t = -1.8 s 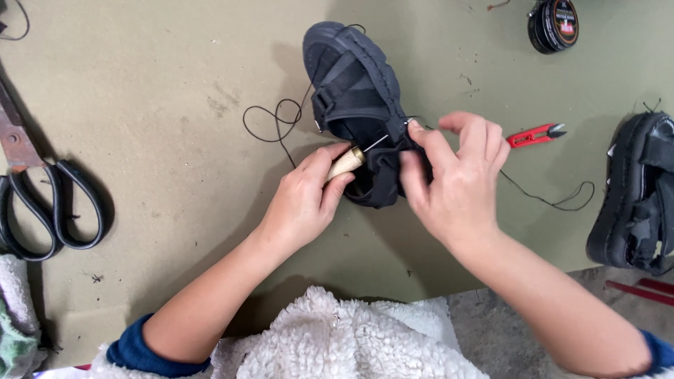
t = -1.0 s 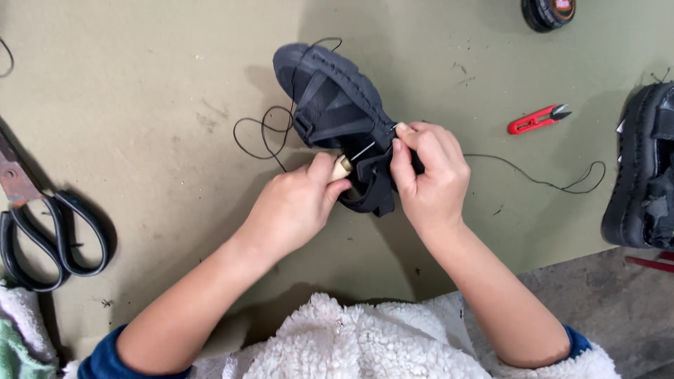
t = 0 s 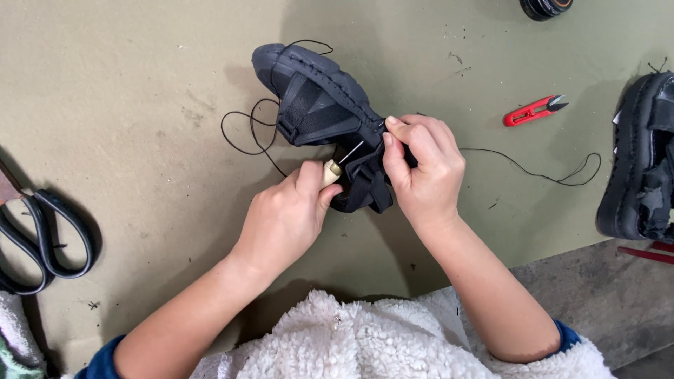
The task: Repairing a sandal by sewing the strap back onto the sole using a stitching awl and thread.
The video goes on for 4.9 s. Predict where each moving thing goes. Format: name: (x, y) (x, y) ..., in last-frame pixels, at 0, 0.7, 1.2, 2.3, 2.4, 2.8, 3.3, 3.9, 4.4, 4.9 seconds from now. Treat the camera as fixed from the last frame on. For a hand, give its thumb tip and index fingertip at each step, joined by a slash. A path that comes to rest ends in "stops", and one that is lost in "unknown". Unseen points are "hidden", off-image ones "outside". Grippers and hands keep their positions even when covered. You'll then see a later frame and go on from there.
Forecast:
black sandal: (332, 116) (331, 120) (329, 124) (326, 129) (325, 127) (325, 130) (337, 109) (330, 135) (335, 148) (335, 146)
wooden-handled stitching awl: (331, 171) (331, 182) (328, 186) (324, 191) (323, 187) (322, 188) (310, 199) (305, 197) (314, 208) (315, 212)
black thread: (253, 128) (253, 128) (253, 128) (253, 128) (253, 128) (253, 128) (252, 132) (246, 138) stops
left hand: (336, 188)/(315, 182) (335, 192)/(325, 203) (331, 195)/(324, 206) (328, 201)/(319, 207) (333, 205)/(313, 201) (330, 207)/(310, 201) (318, 216)/(301, 213) (311, 210)/(300, 216) (320, 221)/(311, 220) (319, 223)/(312, 221)
right hand: (390, 129)/(387, 125) (390, 132)/(386, 129) (387, 134)/(383, 131) (383, 138)/(382, 129) (384, 138)/(382, 129) (383, 138)/(380, 129) (399, 105)/(392, 102) (388, 135)/(388, 120) (391, 143)/(391, 122) (391, 142)/(390, 121)

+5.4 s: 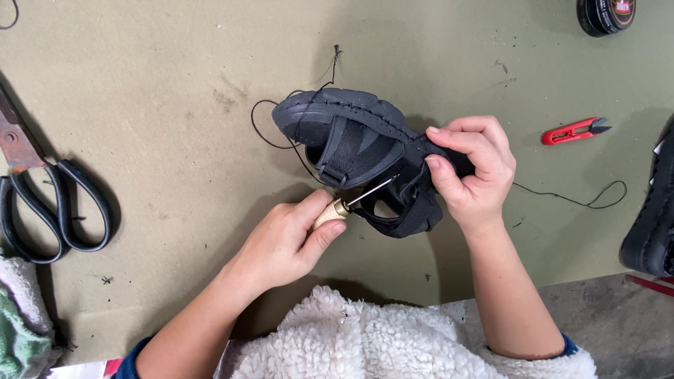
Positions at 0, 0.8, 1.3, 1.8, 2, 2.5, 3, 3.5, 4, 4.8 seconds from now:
black sandal: (369, 151) (369, 146) (370, 148) (376, 132) (365, 161) (347, 177) (352, 180) (357, 171) (347, 174) (347, 178)
wooden-handled stitching awl: (336, 211) (310, 226) (194, 169) (70, 108) (284, 76) (263, 97) (314, 62) (334, 49) (322, 45) (334, 57)
black thread: (276, 133) (281, 145) (204, 186) (229, 176) (188, 181) (177, 175) (181, 166) (179, 157) (176, 156) (423, 128)
left hand: (341, 223)/(332, 220) (300, 241)/(323, 229) outside/(5, 288) (139, 140)/(142, 112) (307, 95)/(303, 57) (309, 96)/(313, 92) (348, 73)/(346, 84) (351, 62)/(315, 88) (345, 59)/(306, 84) (355, 68)/(317, 91)
right hand: (428, 153)/(430, 131) (431, 153)/(432, 129) (431, 154)/(432, 136) (438, 147)/(437, 137) (412, 172)/(409, 162) (397, 198)/(393, 183) (399, 180)/(404, 184) (415, 171)/(398, 174) (428, 164)/(430, 188) (402, 195)/(395, 175)

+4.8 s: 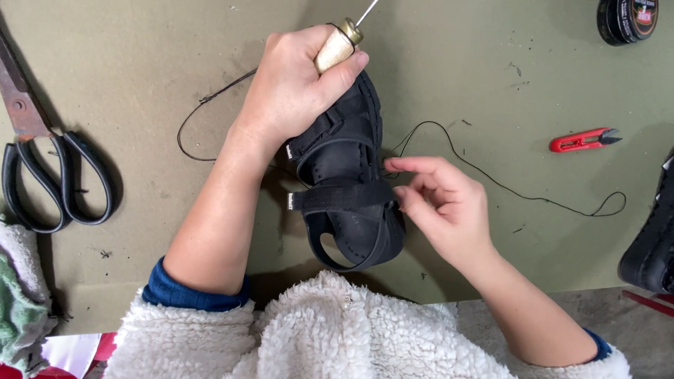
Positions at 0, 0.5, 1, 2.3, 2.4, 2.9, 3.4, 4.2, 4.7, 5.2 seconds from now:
black sandal: (345, 168) (344, 169) (345, 176) (371, 233) (367, 221) (343, 166) (308, 135) (337, 149) (383, 102) (437, 76)
wooden-handled stitching awl: (341, 43) (337, 50) (352, 59) (372, 149) (365, 133) (252, 73) (190, 30) (230, 42) (229, 18) (315, 14)
black thread: (427, 123) (434, 141) (460, 165) (480, 191) (480, 189) (527, 187) (457, 220) (544, 238) (285, 116) (266, 41)
left hand: (361, 57)/(322, 77) (365, 62)/(356, 72) (380, 69)/(343, 80) (405, 160)/(392, 165) (397, 140)/(382, 142) (321, 66)/(329, 68) (240, 22)/(259, 24) (276, 34)/(291, 26) (254, 45)/outside (393, 103)/(404, 93)
right hand: (400, 189)/(395, 168) (392, 195)/(403, 180) (403, 208)/(400, 202) (465, 288)/(463, 298) (468, 270)/(464, 280) (409, 196)/(421, 117) (520, 271)/(495, 267) (352, 216)/(396, 117) (396, 173)/(434, 113) (434, 154)/(478, 102)

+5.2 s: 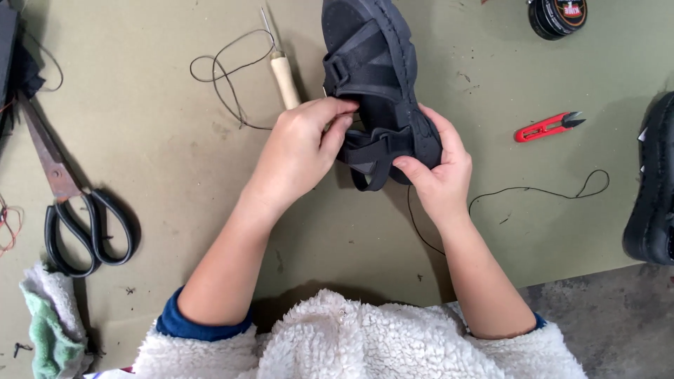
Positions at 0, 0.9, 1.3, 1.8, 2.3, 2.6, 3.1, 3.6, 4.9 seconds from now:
black sandal: (379, 93) (371, 89) (376, 87) (377, 87) (361, 85) (354, 85) (353, 83) (356, 84) (370, 84)
black thread: (232, 89) (256, 82) (252, 79) (251, 81) (307, 108) (268, 103) (253, 62) (253, 62) (227, 89)
left hand: (345, 120)/(354, 111) (341, 127)/(360, 128) (325, 124)/(336, 131) (311, 126)/(327, 130) (281, 106)/(284, 115) (276, 109)/(267, 111) (294, 104)/(296, 113) (295, 105)/(298, 111) (343, 113)/(349, 100)
right hand: (391, 157)/(421, 107) (391, 157)/(421, 108) (399, 149)/(427, 105) (400, 149)/(427, 106) (366, 148)/(402, 106) (359, 146)/(393, 108) (362, 148)/(389, 103) (365, 147)/(390, 104) (369, 156)/(401, 110)

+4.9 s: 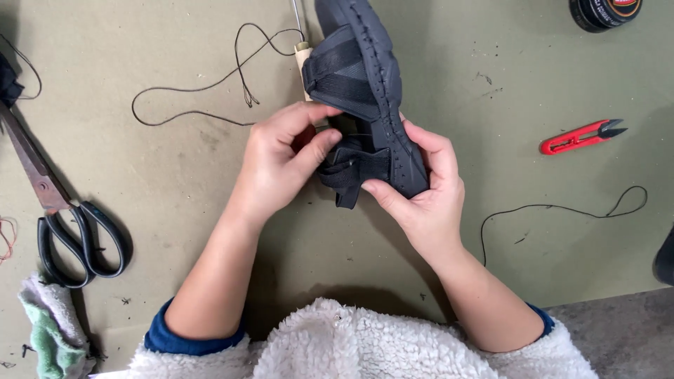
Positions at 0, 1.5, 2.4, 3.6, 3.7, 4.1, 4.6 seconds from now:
black sandal: (369, 100) (362, 102) (319, 174) (344, 187) (342, 186) (344, 184) (350, 180)
black thread: (200, 112) (205, 120) (141, 158) (431, 290) (429, 287) (457, 226) (457, 238)
left hand: (337, 133)/(344, 117) (324, 131)/(359, 122) (246, 140)/(261, 81) (271, 155)/(285, 112) (271, 155)/(285, 112) (270, 144)/(284, 110) (275, 138)/(287, 107)
right hand: (366, 183)/(405, 130) (382, 176)/(394, 144) (380, 217)/(386, 148) (407, 198)/(411, 185) (408, 192)/(410, 191) (479, 212)/(483, 218) (464, 234)/(466, 240)

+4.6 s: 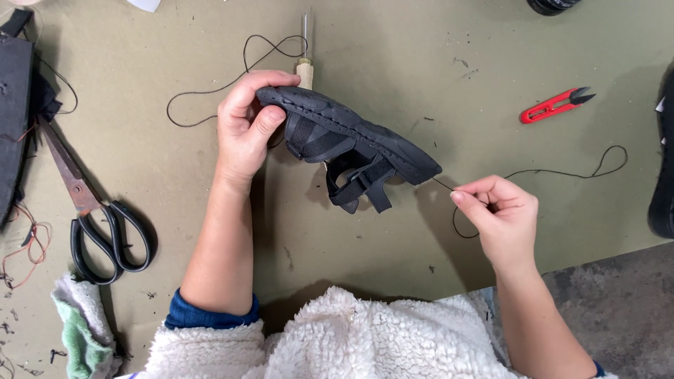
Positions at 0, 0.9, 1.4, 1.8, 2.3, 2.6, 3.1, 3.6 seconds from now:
black sandal: (348, 140) (349, 136) (348, 137) (347, 150) (341, 144) (346, 147) (352, 150) (355, 153)
wooden-handled stitching awl: (304, 68) (304, 68) (304, 68) (304, 68) (304, 68) (304, 68) (304, 68) (268, 37)
black thread: (448, 186) (441, 178) (441, 178) (479, 190) (519, 155) (505, 164) stops
left hand: (281, 104)/(289, 82) (282, 104)/(292, 80) (283, 103)/(292, 80) (272, 117)/(289, 88) (284, 87)/(279, 102) (292, 88)/(291, 102) (279, 85)/(296, 109) (302, 68)/(286, 67)
right hand: (456, 192)/(459, 196) (445, 180)/(447, 187) (445, 180)/(448, 187) (530, 212)/(533, 218) outside (573, 177)/(593, 144) (406, 195)/(415, 161) (389, 212)/(415, 159)

